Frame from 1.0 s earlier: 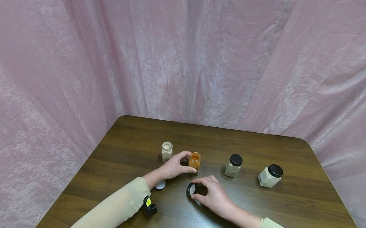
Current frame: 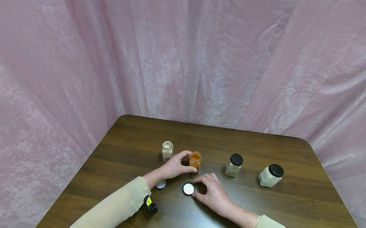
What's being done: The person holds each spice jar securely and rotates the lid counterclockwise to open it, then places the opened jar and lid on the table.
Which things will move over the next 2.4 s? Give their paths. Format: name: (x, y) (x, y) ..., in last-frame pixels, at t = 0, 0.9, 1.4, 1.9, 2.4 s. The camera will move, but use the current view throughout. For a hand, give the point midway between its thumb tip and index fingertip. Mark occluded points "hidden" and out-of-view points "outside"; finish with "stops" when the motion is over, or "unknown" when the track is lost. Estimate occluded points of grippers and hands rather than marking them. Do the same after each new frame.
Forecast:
left hand: (194, 163) (194, 154) (192, 146) (207, 155) (228, 164)
right hand: (191, 188) (198, 187) (212, 180) (237, 162) (243, 150)

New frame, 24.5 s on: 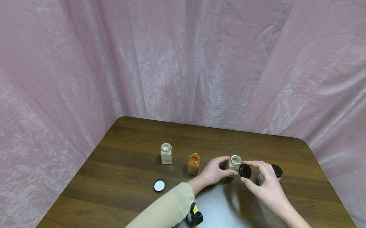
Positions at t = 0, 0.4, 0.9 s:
black jar lid with white liner: (245, 171) (246, 179) (245, 186)
right hand: (240, 170) (242, 177) (241, 184)

